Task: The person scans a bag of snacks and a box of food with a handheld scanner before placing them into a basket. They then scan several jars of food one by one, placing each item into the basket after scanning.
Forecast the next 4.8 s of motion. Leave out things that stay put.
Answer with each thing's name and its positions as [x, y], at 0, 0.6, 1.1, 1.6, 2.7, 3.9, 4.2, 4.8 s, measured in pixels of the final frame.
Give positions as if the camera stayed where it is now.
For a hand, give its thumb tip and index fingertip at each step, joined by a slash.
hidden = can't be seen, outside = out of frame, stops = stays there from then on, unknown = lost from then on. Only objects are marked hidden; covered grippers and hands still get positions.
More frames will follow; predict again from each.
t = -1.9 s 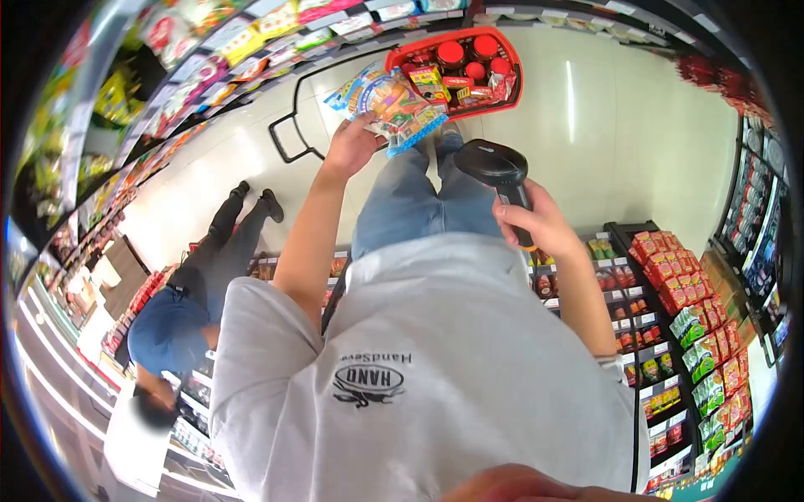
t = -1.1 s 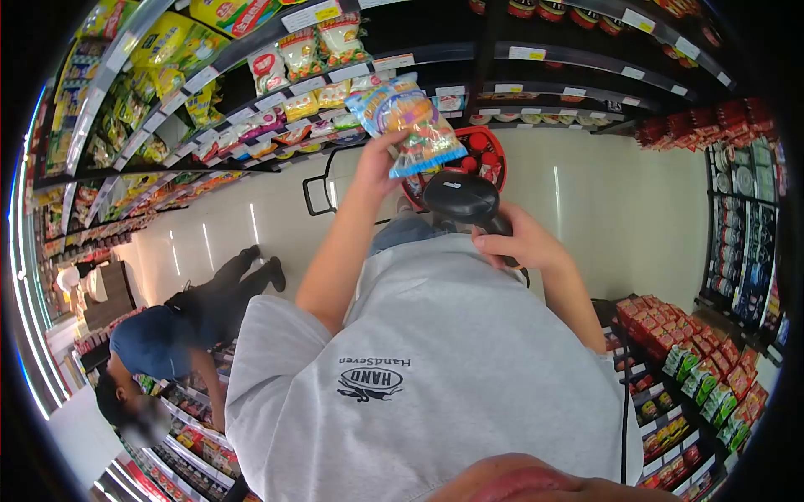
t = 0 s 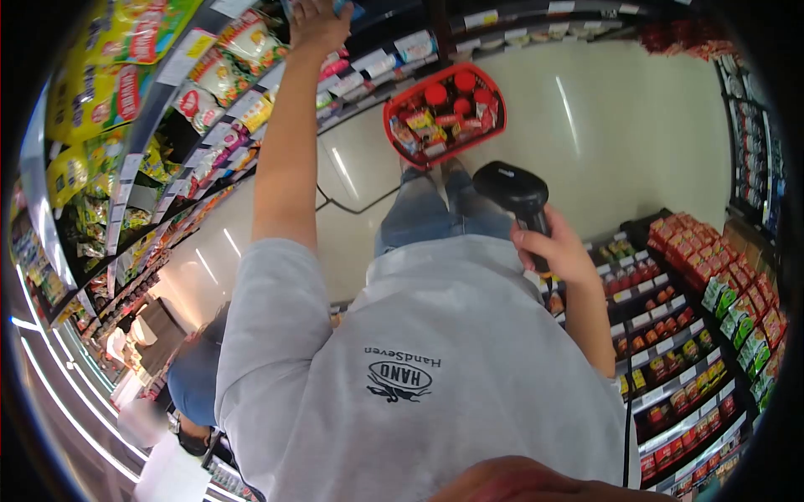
black handheld barcode scanner: [518, 197] [483, 207] [483, 209] [491, 210] [522, 204] [621, 137] [615, 122] [549, 84]
blue snack bag: [329, 10] hidden hidden hidden [307, 17] [307, 17] hidden hidden
blue snack bag: [403, 136] [403, 136] [407, 137] [354, 177] [350, 25] [371, 27] hidden hidden
left hand: [339, 12]/outside [405, 143]/[391, 145] [404, 131]/[395, 136] [337, 151]/[351, 149] [318, 37]/[321, 22] [400, 27]/[385, 5] [383, 173]/[378, 170] [349, 267]/[346, 252]
right hand: [517, 235]/[515, 220] [480, 223]/[481, 220] [479, 225]/[480, 223] [491, 253]/[487, 233] [516, 266]/[503, 218] [622, 176]/[603, 150] [618, 162]/[598, 139] [547, 108]/[537, 98]

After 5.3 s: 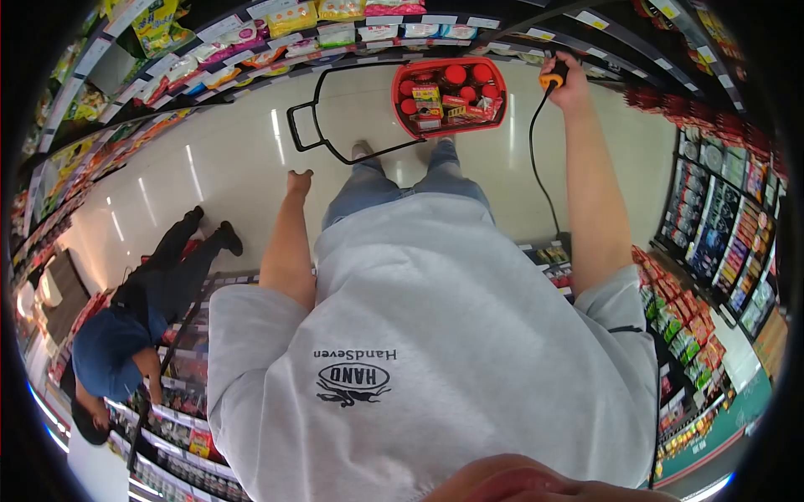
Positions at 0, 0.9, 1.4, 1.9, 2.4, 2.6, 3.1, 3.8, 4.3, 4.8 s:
black handheld barcode scanner: [557, 69] [500, 254] [522, 246] [510, 209] [494, 201] [501, 206] [550, 152] [434, 71] [218, 103] [169, 146]
red shopping basket with black handle: [450, 97] [443, 95] [416, 100] [394, 104] stops
red and white snack bag: [486, 109] [486, 109] [486, 109] [486, 109] [433, 120] [434, 116] [465, 128] [381, 128] [220, 120] [187, 140]
left hand: [311, 171]/[291, 170] [319, 123]/[326, 133] [276, 131]/[280, 143] [334, 135]/[329, 123] [434, 116]/[425, 108] [435, 115]/[428, 112] [453, 129]/[461, 115] [367, 183]/[364, 138] [163, 182]/[163, 144] [144, 167]/[153, 148]
right hand: [555, 53]/[549, 56] [493, 272]/[495, 267] [517, 259]/[518, 260] [508, 218]/[506, 218] [493, 210]/[492, 212] [499, 214]/[498, 216] [545, 156]/[535, 152] [393, 145]/[405, 89] [206, 178]/[228, 120] [173, 186]/[187, 161]

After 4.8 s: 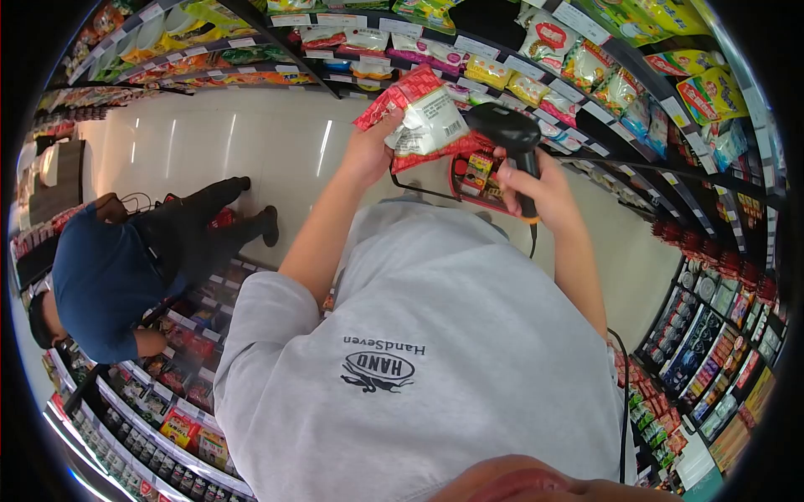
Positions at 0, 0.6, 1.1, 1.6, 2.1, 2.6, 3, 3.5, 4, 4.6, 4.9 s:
black handheld barcode scanner: [511, 136] [489, 159] [466, 181] [450, 196] [451, 200] [476, 213] [505, 240] [525, 254] [617, 263] [655, 254] [658, 254]
red and white snack bag: [421, 119] [341, 45] hidden hidden hidden hidden hidden hidden hidden hidden hidden
yellow, green and red food box: [477, 172] [477, 172] [477, 172] [477, 172] [477, 172] [477, 172] [477, 172] [478, 180] [563, 231] [598, 227] [574, 197]
left hand: [399, 110]/[407, 100] [335, 50]/[335, 43] unknown
right hand: [500, 168]/[503, 156] [482, 185]/[482, 177] unknown

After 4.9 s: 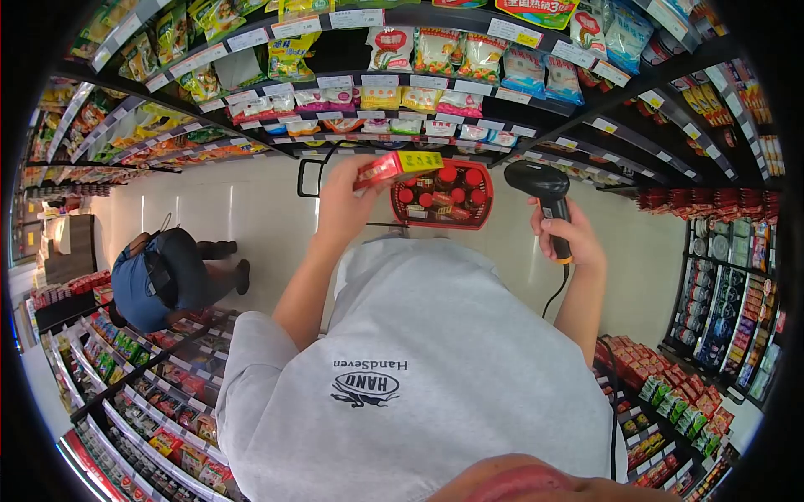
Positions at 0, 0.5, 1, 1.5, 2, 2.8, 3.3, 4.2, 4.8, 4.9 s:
black handheld barcode scanner: [544, 190] [528, 184] [521, 195] [511, 212] [542, 242] [619, 274] [638, 299] [663, 275] [626, 247] [618, 242]
red shopping basket with black handle: [441, 195] [441, 195] [441, 195] [441, 195] [442, 194] [471, 194] [515, 203] [560, 210] [573, 217] [573, 217]
yellow, green and red food box: [400, 167] [368, 177] [350, 180] [313, 187] [323, 189] [373, 188] [439, 199] [511, 214] [568, 196] [565, 179]
left hand: [387, 181]/[377, 159] [325, 156]/[328, 148] [317, 162]/[316, 154] [299, 178]/[301, 180] [314, 179]/[312, 183] [368, 181]/[360, 177] [434, 191]/[426, 187] [510, 205]/[499, 205] [562, 194]/[556, 188] [557, 178]/[552, 173]
right hand: [547, 223]/[534, 202] [527, 217]/[518, 198] [517, 224]/[513, 208] [510, 229]/[506, 224] [541, 249]/[534, 251] [620, 279]/[611, 279] [640, 304]/[631, 301] [664, 281]/[655, 278] [631, 253]/[621, 250] [624, 250]/[614, 246]

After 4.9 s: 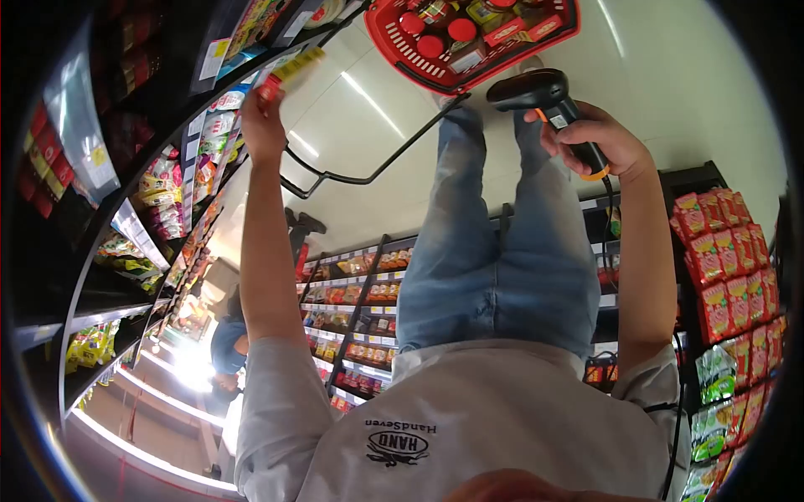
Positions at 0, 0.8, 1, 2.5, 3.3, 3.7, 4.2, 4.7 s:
black handheld barcode scanner: [544, 100] [483, 112] [486, 111] [590, 70] [467, 31] [497, 46] [539, 71] [586, 102]
yellow, green and red food box: [290, 73] [264, 27] stops
yellow, green and red food box: [505, 31] [505, 31] [505, 31] [446, 39] [358, 51] outside outside [278, 1]
left hand: [280, 93]/[269, 95] [251, 49]/[222, 46] [267, 56]/[235, 46] [417, 47]/[414, 34] [326, 79]/[331, 65] [268, 13]/[253, 5] [290, 19]/[258, 2] [551, 38]/[540, 15]
right hand: [566, 132]/[533, 119] [513, 144]/[484, 133] [516, 141]/[489, 130] [614, 100]/[571, 85] [494, 54]/[471, 57] [523, 75]/[494, 69] [568, 110]/[533, 92] [608, 138]/[577, 117]

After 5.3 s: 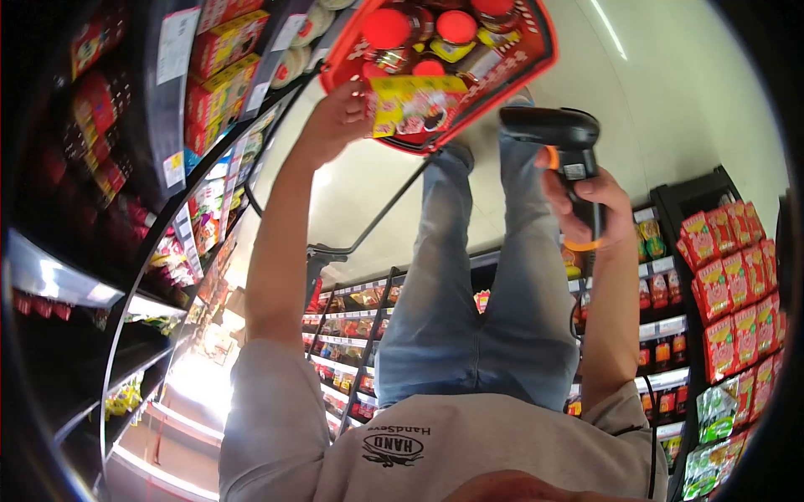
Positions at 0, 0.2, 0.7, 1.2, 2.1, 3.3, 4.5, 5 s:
black handheld barcode scanner: [565, 141] [534, 129] [506, 134] [528, 153] [542, 148] [515, 104] [550, 154] [530, 168]
yellow and red food box: [413, 105] [401, 142] [244, 45] [238, 44] [232, 50] stops
orange and white food box: [437, 102] [437, 102] [437, 102] [437, 102] [402, 116] [337, 73] outside outside
left hand: [373, 120]/[375, 91] [363, 168]/[377, 143] [237, 74]/[224, 57] [263, 64]/[226, 52] [362, 112]/[398, 120] [327, 118]/[286, 71] outside [493, 65]/[470, 57]
right hand: [588, 186]/[541, 161] [563, 164]/[519, 150] [529, 174]/[492, 158] [550, 196]/[514, 175] [561, 192]/[522, 168] [552, 170]/[520, 140] [581, 210]/[548, 179] [552, 209]/[529, 189]

